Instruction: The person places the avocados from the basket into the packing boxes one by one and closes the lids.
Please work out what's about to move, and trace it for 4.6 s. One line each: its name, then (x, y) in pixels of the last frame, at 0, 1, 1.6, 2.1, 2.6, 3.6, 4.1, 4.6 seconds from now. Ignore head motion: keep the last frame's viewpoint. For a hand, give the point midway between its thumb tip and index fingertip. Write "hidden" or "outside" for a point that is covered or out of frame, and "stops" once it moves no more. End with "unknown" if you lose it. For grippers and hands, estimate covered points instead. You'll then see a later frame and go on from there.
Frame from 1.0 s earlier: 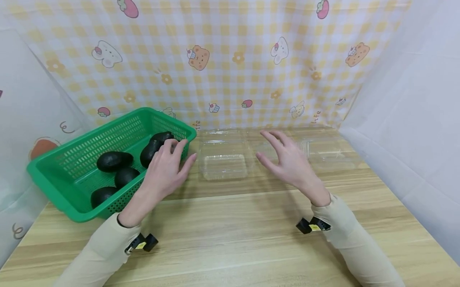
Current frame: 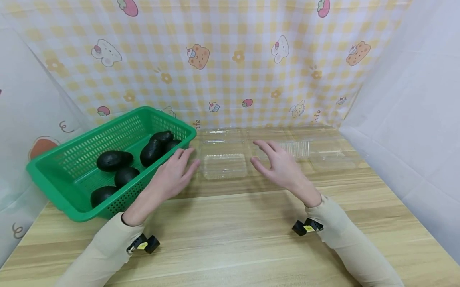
clear plastic clamshell box: (224, 155) (224, 155) (224, 155) (223, 157) (223, 160) (224, 165) (224, 167) (225, 170)
left hand: (194, 155) (194, 168) (195, 172) (196, 175) (194, 182) (194, 176) (194, 177) (193, 182)
right hand: (250, 151) (252, 166) (254, 168) (252, 168) (251, 168) (253, 178) (254, 178) (251, 175)

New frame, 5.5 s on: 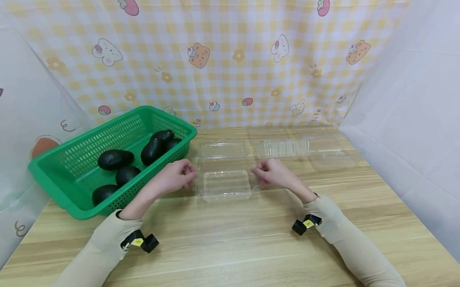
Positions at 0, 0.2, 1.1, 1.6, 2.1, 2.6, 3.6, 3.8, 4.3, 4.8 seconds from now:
left hand: (193, 175) (193, 172) (184, 161) (175, 156) (163, 150) (152, 148) (140, 151) (139, 152) (132, 157) (132, 164)

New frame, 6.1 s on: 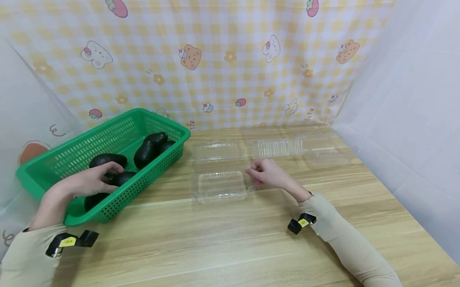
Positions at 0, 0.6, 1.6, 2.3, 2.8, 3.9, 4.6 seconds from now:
dark avocado: (122, 179) (124, 178) (127, 171) (129, 165) (131, 158) (147, 153) (156, 154)
left hand: (118, 180) (124, 180) (122, 173) (124, 166) (127, 160) (143, 155) (153, 155)

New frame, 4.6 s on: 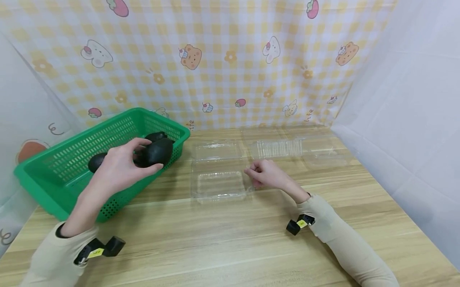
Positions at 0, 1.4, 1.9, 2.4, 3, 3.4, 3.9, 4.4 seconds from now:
dark avocado: (156, 153) (187, 161) (195, 167) (202, 172) (207, 175) (210, 177) (212, 178) (218, 180)
left hand: (152, 154) (184, 162) (192, 169) (199, 174) (204, 179) (206, 181) (209, 182) (216, 184)

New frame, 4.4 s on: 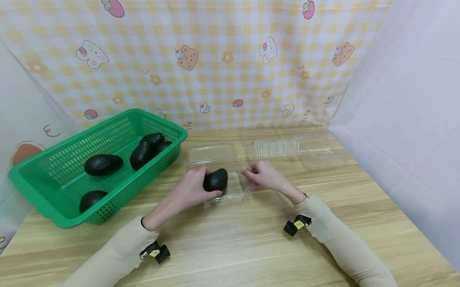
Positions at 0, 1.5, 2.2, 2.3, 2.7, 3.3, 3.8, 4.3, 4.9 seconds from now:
dark avocado: (216, 181) (231, 182) (232, 182) (232, 182) (228, 182) stops
left hand: (213, 185) (228, 185) (225, 182) (223, 182) (220, 180) (214, 173) (203, 163) (196, 156) (184, 144)

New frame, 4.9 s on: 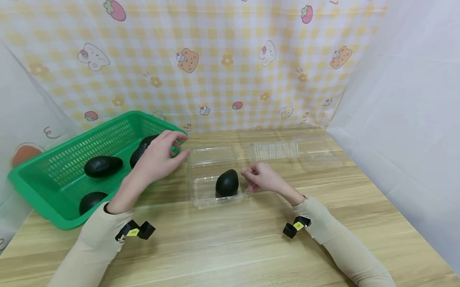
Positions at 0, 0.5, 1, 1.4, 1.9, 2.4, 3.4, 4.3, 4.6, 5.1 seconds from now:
dark avocado: (137, 155) (137, 155) (137, 155) (137, 155) (137, 155) (137, 155) (137, 155) (137, 162) (135, 165) (136, 166)
left hand: (185, 145) (175, 141) (166, 137) (158, 133) (151, 130) (150, 131) (139, 136) (140, 152) (139, 158) (139, 163)

